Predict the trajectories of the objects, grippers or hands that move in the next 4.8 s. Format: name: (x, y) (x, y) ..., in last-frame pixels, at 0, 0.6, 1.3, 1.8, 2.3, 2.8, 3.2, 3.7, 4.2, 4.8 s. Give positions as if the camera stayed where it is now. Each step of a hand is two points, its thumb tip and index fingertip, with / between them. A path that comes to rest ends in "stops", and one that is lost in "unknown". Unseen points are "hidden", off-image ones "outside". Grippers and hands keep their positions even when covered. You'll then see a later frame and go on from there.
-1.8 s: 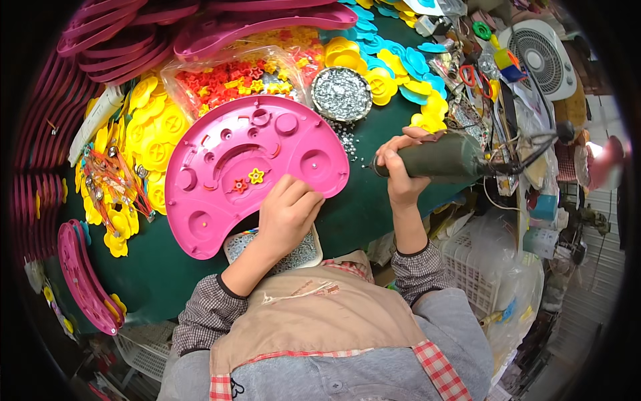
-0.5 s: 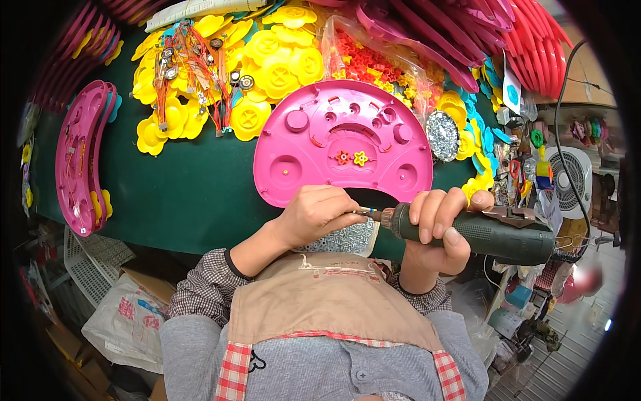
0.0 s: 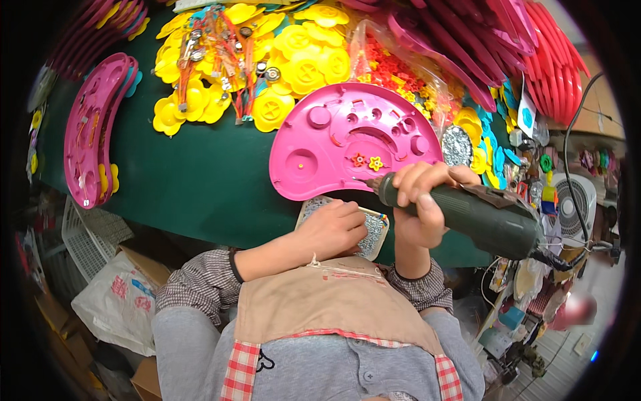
dark green electric screwdriver: (461, 213) (389, 163) (437, 201) (451, 221) (461, 209) (475, 224) (487, 240) (490, 243) (488, 241) (487, 223)
small circuit board with wires: hidden hidden hidden hidden (245, 85) (342, 19) (327, 136) (343, 150) outside (371, 162)
left hand: (355, 247)/(356, 236) (356, 249)/(349, 240) (316, 203)/(315, 193) (329, 206)/(326, 194) (246, 86)/(238, 83) outside/(347, 7) (328, 97)/(335, 78) (337, 167)/(341, 162) (113, 5)/outside (365, 170)/(371, 156)
right hand: (416, 196)/(459, 162) (326, 159)/(355, 126) (387, 212)/(418, 154) (402, 222)/(436, 177) (415, 198)/(449, 166) (432, 209)/(465, 185) (454, 220)/(482, 203) (459, 226)/(486, 210) (460, 223)/(487, 208) (449, 200)/(481, 185)

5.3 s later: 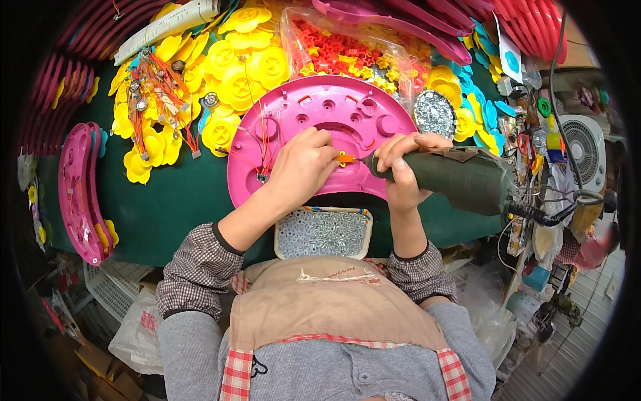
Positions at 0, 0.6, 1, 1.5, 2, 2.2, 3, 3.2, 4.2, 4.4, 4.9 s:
dark green electric screwdriver: (443, 174) (423, 243) (465, 260) (460, 249) (426, 170) (423, 163) (460, 257) (448, 255) (434, 158) (463, 185) (469, 201)
left hand: (334, 166)/(335, 156) (334, 220)/(338, 211) (348, 225)/(346, 218) (340, 219)/(340, 207) (311, 167)/(308, 158) (313, 167)/(309, 158) (339, 227)/(340, 221) (338, 223)/(340, 213) (286, 195)/(282, 169) (231, 157)/(227, 144) (309, 140)/(330, 127)
right hand: (387, 157)/(420, 133) (366, 236)/(392, 208) (429, 265)/(469, 228) (405, 246)/(444, 208) (360, 153)/(391, 125) (359, 151)/(388, 118) (405, 260)/(443, 222) (392, 255)/(432, 219) (373, 149)/(406, 111) (421, 169)/(453, 137) (425, 183)/(456, 159)

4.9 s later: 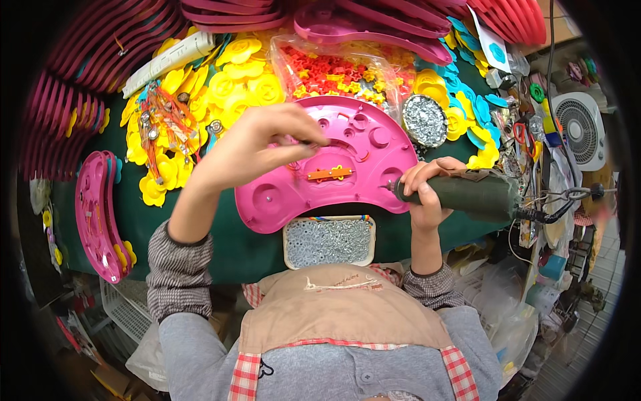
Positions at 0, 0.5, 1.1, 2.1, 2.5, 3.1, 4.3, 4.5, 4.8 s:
dark green electric screwdriver: (461, 193) (461, 197) (492, 144) (504, 190) (516, 206) (490, 182) (449, 125) (452, 138) (488, 153)
small circuit board with wires: (330, 173) (324, 176) (328, 181) (337, 191) stops
left hand: (304, 155)/(321, 141) (357, 119)/(361, 109) (360, 131)/(358, 124) (386, 171)/(385, 158) (388, 171)/(392, 158) (417, 131)/(416, 123) (362, 143)/(363, 139) (367, 148)/(365, 140) (372, 158)/(370, 144)
right hand: (417, 183)/(442, 155) (415, 188)/(440, 162) (462, 122)/(485, 114) (485, 189)/(514, 152) (480, 199)/(517, 168) (451, 158)/(480, 140) (395, 121)/(413, 102) (398, 129)/(416, 107) (461, 150)/(481, 113)

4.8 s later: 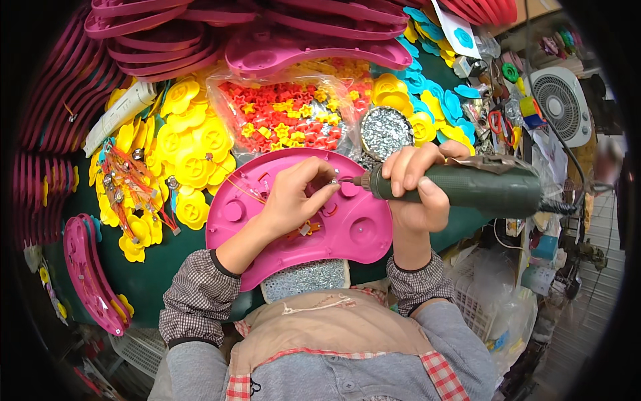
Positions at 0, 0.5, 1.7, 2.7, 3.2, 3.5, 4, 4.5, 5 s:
dark green electric screwdriver: (456, 185) (475, 216) (442, 224) (394, 173) (419, 155) (484, 190) (475, 175) stops
small silver metal cap: (334, 181) (340, 188) hidden (321, 177) (327, 180) stops
left hand: (333, 189)/(329, 175) (338, 191)/(328, 183) (327, 192)/(326, 182) (314, 189)/(318, 174) (311, 182)/(315, 168) (343, 131)/(349, 108) (255, 195)/(254, 189) (267, 224)/(263, 217) (277, 226)/(273, 222)
right hand: (423, 186)/(446, 137) (437, 210)/(472, 161) (404, 210)/(443, 161) (334, 164)/(357, 128) (360, 155)/(382, 118) (453, 171)/(479, 146) (311, 186)/(289, 173) (305, 186)/(302, 181) (310, 179)/(304, 174)

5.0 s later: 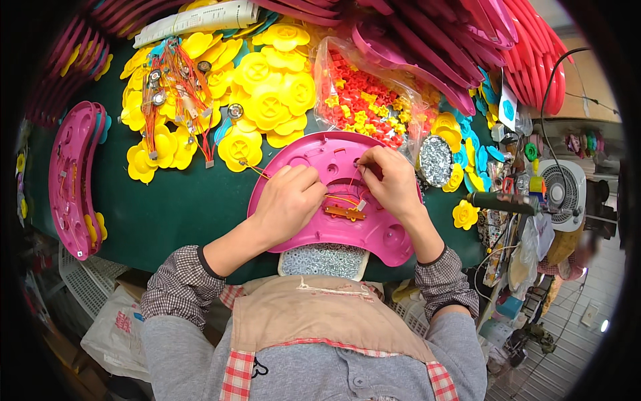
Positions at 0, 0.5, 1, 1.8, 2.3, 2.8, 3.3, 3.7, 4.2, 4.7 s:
pink plastic toy tray: (339, 195) (339, 195) (339, 195) (339, 195) (339, 198) (164, 98) (66, 166) (63, 175) stops
yellow plastic flower: (240, 149) (240, 149) (240, 149) (240, 149) (240, 149) (240, 149) (240, 149) (242, 143) (243, 207) (278, 162)
blue plastic flower: hidden hidden hidden hidden hidden hidden hidden hidden (275, 203) (385, 208)
left hand: (320, 199)/(319, 193) (321, 213)/(317, 213) (326, 175)/(325, 171) (315, 187)/(324, 174) (292, 245)/(296, 223) (132, 205)/(126, 198) (82, 214)/(65, 212) (240, 153)/(231, 128) (235, 221)/(240, 209) (265, 171)/(269, 155)
right hand: (364, 169)/(363, 161) (331, 192)/(338, 187) (388, 200)/(388, 195) (376, 191)/(380, 187) (421, 202)/(425, 194) (426, 198)/(423, 193) (395, 202)/(392, 201) (428, 190)/(432, 182) (449, 153)/(460, 138) (456, 151)/(469, 143)

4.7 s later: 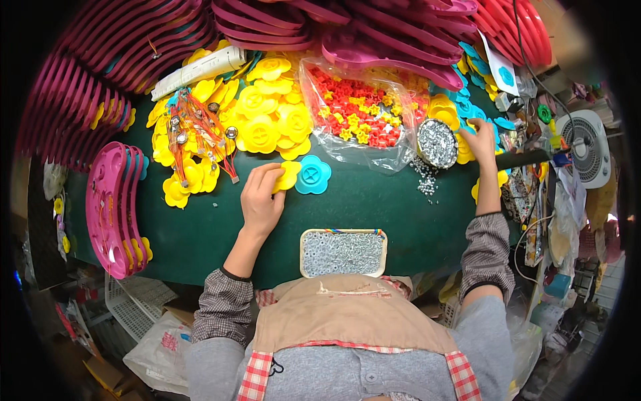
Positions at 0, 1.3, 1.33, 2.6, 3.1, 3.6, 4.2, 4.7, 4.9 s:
pink plastic toy tray: hidden outside outside (331, 173) (327, 181) (325, 187) (337, 179) stops
yellow plastic flower: (286, 175) (278, 226) (278, 226) (278, 226) hidden hidden hidden hidden hidden
left hand: (279, 186)/(279, 172) (309, 221)/(304, 203) (319, 217)/(313, 191) (252, 197)/(242, 169) (261, 216)/(246, 186) (268, 218)/(255, 195) (332, 229)/(337, 206) (331, 209)/(332, 194) (321, 201)/(325, 185)
right hand: (461, 131)/(471, 120) outside (456, 5)/outside (391, 200)/(406, 171) (397, 202)/(407, 172) (400, 201)/(407, 172) (391, 127)/(390, 115) (376, 129)/(371, 117) (380, 116)/(376, 104)

